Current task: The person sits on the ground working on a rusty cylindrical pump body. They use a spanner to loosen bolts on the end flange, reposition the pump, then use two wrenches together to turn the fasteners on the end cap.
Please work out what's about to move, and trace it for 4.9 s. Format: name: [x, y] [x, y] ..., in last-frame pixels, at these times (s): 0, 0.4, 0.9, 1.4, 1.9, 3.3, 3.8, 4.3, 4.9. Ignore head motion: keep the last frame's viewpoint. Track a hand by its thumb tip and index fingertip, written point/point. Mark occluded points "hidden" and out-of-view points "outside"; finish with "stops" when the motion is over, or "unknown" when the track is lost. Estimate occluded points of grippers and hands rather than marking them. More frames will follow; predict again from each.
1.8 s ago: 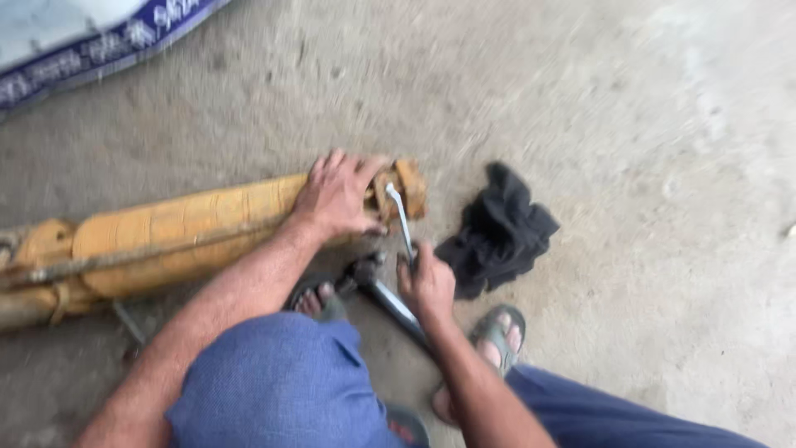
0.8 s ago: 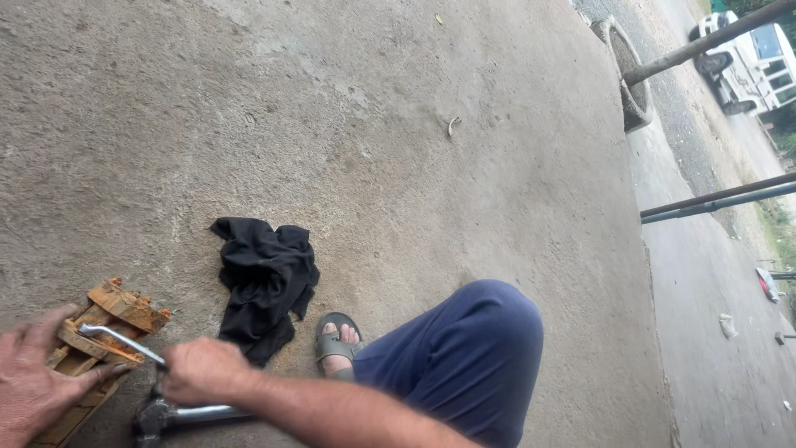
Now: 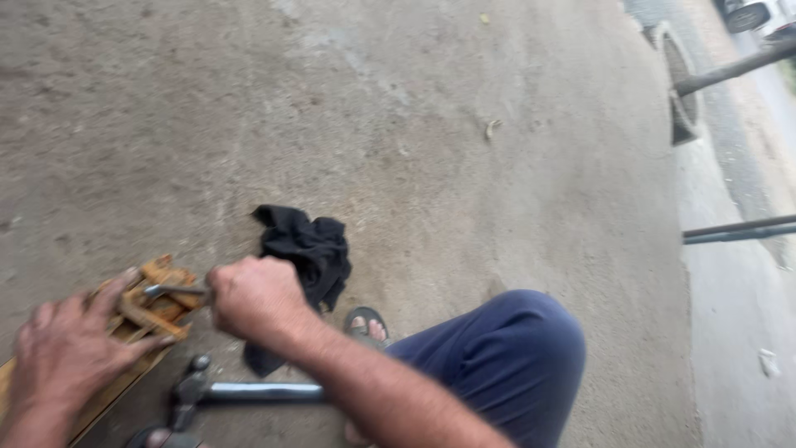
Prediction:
silver ring spanner: [187, 291] [120, 249] [126, 239] [114, 242] [107, 260] [208, 320] [198, 320] [196, 313] [204, 306]
rusty yellow cylindrical pump: [93, 367] outside outside outside outside outside outside outside outside
right hand: [222, 297]/[227, 295] [61, 221]/[94, 208] [35, 170]/[81, 172] [19, 183]/[66, 186] [17, 190]/[77, 204] [240, 341]/[247, 334] [229, 352]/[243, 342] [227, 347]/[228, 330] [234, 335]/[240, 312]

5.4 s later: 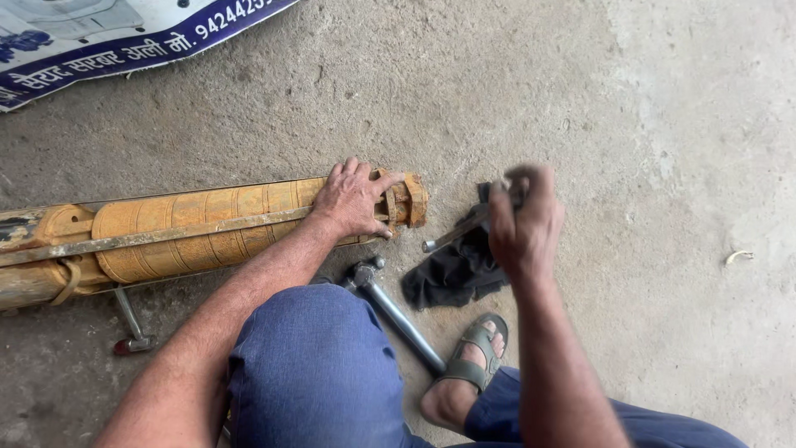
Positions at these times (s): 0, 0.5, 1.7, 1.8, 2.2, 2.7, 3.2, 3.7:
silver ring spanner: [466, 225] [418, 157] [405, 157] [407, 154] [421, 176] [410, 245] [403, 242] [414, 239]
rusty yellow cylindrical pump: [168, 234] [170, 251] [167, 257] [164, 254] [160, 243] [178, 237] [173, 240] [166, 241]
left hand: [390, 242]/[403, 177] [386, 246]/[387, 178] [383, 242]/[381, 178] [381, 244]/[380, 178] [385, 244]/[384, 169] [385, 245]/[385, 173] [385, 246]/[385, 170] [387, 244]/[385, 167]
right hand: [503, 180]/[512, 176] [422, 96]/[427, 95] [389, 102]/[414, 108] [394, 96]/[417, 104] [439, 128]/[453, 155] [424, 295]/[431, 294] [399, 284]/[414, 283] [418, 283]/[430, 266]

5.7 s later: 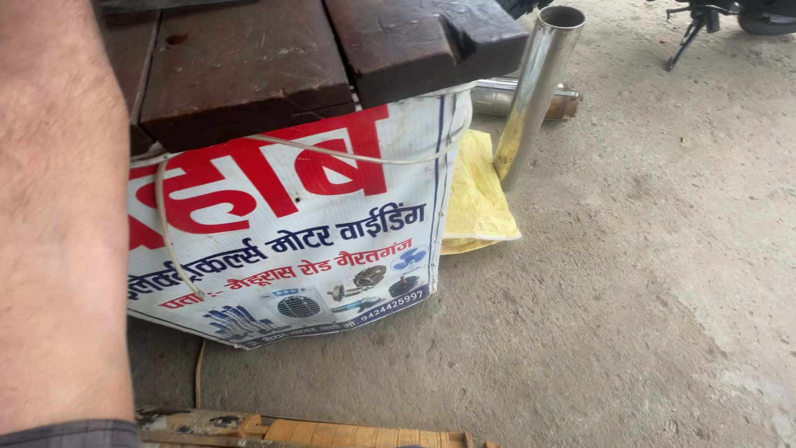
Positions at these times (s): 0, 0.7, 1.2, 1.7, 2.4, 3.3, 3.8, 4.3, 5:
dark metal pliers: hidden hidden [469, 393] outside outside outside outside outside outside

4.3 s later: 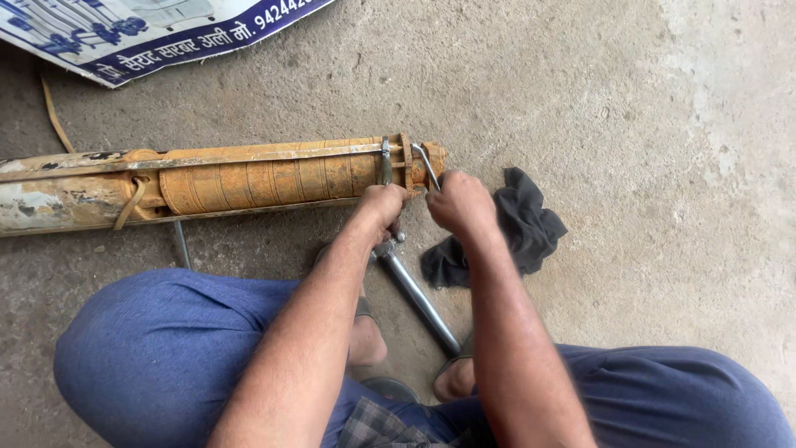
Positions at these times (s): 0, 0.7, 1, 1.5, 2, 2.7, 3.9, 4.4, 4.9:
silver ring spanner: [429, 169] [423, 206] [419, 209] [426, 202] [461, 174] [445, 146] [439, 200] [432, 209] [437, 201]
dark metal pliers: [387, 174] [386, 206] [385, 214] [391, 204] [394, 205] [402, 204] [397, 209] [400, 208] [399, 203]
left hand: [401, 197]/[402, 205] [399, 240]/[395, 236] [400, 247]/[393, 240] [407, 238]/[389, 229] [407, 235]/[388, 226] [412, 239]/[398, 232] [408, 242]/[395, 235] [412, 242]/[396, 236] [411, 234]/[396, 229]
right hand: [436, 194]/[443, 193] [421, 240]/[432, 234] [414, 234]/[427, 221] [416, 228]/[420, 226] [454, 207]/[461, 212] [452, 117]/[464, 110] [442, 223]/[456, 230] [416, 246]/[425, 244] [429, 230]/[434, 236]

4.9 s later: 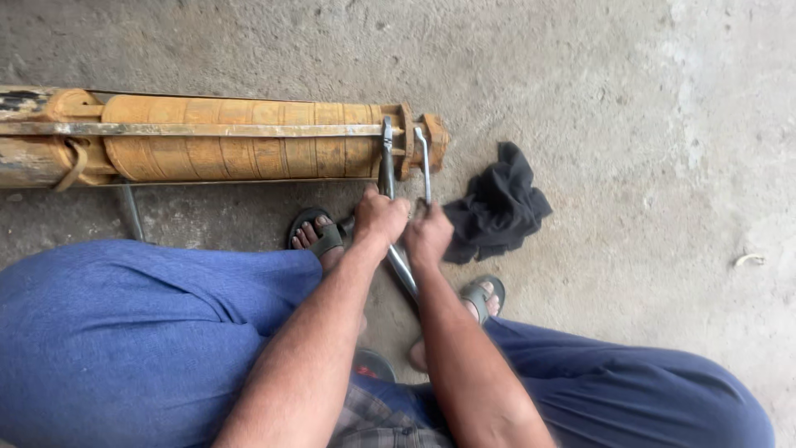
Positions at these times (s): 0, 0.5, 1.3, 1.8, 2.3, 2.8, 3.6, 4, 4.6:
silver ring spanner: [427, 169] [451, 170] [453, 112] [446, 148] [420, 180] [442, 163] [443, 117] [440, 124] [443, 117]
right hand: [416, 200]/[420, 207] [460, 192]/[456, 200] [464, 87]/[485, 82] [464, 157]/[474, 177] [400, 219]/[421, 211] [431, 185]/[427, 200] [467, 111]/[494, 99] [463, 105]/[476, 91] [463, 109]/[481, 90]

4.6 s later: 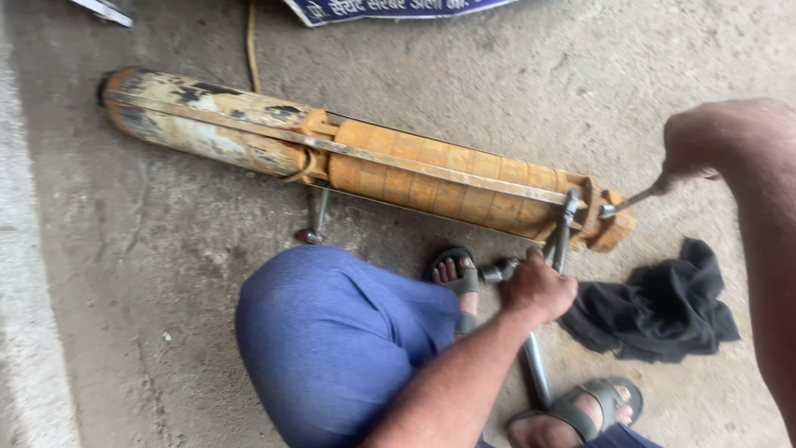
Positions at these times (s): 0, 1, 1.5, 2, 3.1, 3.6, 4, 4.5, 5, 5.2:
silver ring spanner: [634, 199] [585, 243] [599, 239] [665, 235] [654, 178] [659, 203] [611, 266] [575, 251] [591, 246] [619, 243]
dark metal pliers: [561, 239] [556, 231] [562, 223] [573, 223] [550, 242] [549, 239] [537, 231] [520, 230] [526, 228] [527, 221]
left hand: [563, 283]/[539, 262] [560, 273]/[535, 251] [567, 268]/[544, 251] [580, 262]/[548, 244] [553, 282]/[536, 270] [549, 280]/[533, 265] [540, 274]/[519, 263] [523, 273]/[517, 262] [529, 272]/[522, 260] [530, 268]/[517, 260]
right hand: [664, 199]/[694, 183] [551, 286]/[568, 282] [568, 266]/[574, 268] [685, 253]/[703, 251] [731, 98]/[698, 129] [731, 157]/[693, 185] [599, 318]/[598, 327] [555, 286]/[553, 294] [573, 288]/[570, 294] [603, 277]/[619, 276]

